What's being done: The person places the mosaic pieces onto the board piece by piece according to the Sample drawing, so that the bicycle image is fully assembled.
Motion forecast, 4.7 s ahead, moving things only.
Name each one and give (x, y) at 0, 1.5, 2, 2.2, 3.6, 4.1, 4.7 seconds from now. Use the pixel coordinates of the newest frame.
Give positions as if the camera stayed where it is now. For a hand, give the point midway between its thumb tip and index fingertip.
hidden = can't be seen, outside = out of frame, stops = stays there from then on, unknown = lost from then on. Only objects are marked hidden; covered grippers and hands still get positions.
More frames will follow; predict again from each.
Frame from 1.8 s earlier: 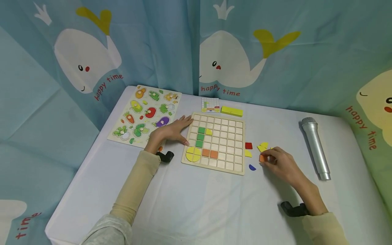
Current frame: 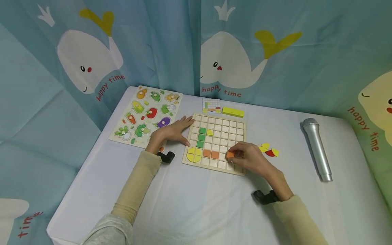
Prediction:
red quarter-circle tile: (270, 153) hidden hidden hidden (269, 152) (269, 153) (257, 152)
right hand: (237, 157) (251, 155) (267, 157) (270, 156) (277, 153) (276, 154) (262, 151)

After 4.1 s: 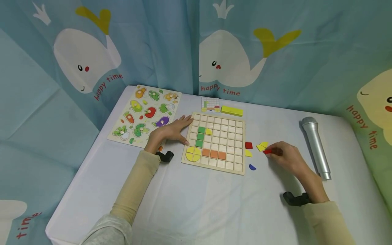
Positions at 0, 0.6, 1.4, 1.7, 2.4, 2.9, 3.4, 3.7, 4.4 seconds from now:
red quarter-circle tile: (268, 152) (256, 151) (233, 150) stops
right hand: (276, 153) (261, 150) (242, 148) (238, 150) (244, 146) (259, 147) stops

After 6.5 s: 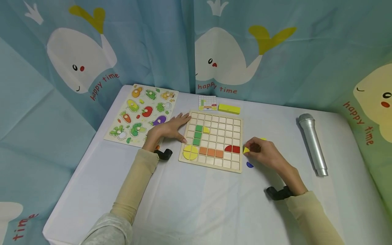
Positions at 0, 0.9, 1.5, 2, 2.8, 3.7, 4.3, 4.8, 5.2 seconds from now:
yellow quarter-circle tile: (246, 150) (231, 154) (227, 157) stops
yellow quarter-circle tile: hidden hidden (259, 144) hidden hidden (258, 145) (253, 148) (244, 152) (238, 156)
right hand: (253, 152) (238, 153) (235, 155) (238, 153) (264, 146) (266, 146) (263, 148) (254, 151) (246, 155)

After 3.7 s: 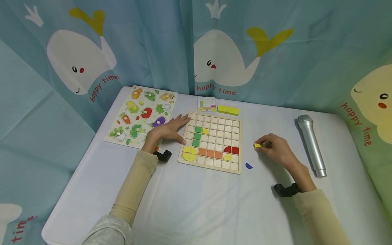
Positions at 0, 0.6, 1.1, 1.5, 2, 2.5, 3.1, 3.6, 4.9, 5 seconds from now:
yellow quarter-circle tile: (257, 146) (252, 149) (243, 153) (237, 157) stops
yellow quarter-circle tile: (261, 141) (261, 141) (261, 141) (261, 141) (261, 141) (261, 141) (261, 141) (261, 141) (255, 145) (253, 146)
right hand: (264, 147) (262, 149) (252, 152) (245, 156) (243, 158) (247, 154) (266, 145) (272, 142) (265, 143) (263, 145)

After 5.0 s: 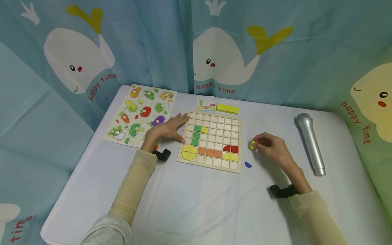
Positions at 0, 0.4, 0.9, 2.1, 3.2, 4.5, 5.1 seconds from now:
yellow quarter-circle tile: (252, 145) (243, 152) (230, 160) (225, 162) stops
yellow quarter-circle tile: (270, 150) (270, 150) (270, 150) (270, 150) hidden (266, 149) (258, 151)
right hand: (262, 144) (250, 150) (237, 159) (232, 163) (263, 152) (273, 151) (266, 153)

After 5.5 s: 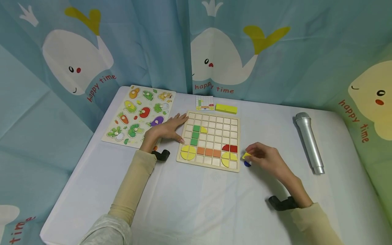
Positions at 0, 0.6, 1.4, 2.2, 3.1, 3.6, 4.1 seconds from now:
yellow quarter-circle tile: (246, 155) (234, 164) (233, 163) (233, 163) (233, 163) hidden hidden
blue semicircle tile: (247, 164) hidden hidden (246, 163) (239, 161) (224, 158) (208, 159)
right hand: (255, 156) (243, 163) (243, 161) (255, 163) (247, 162) (231, 161) (216, 160)

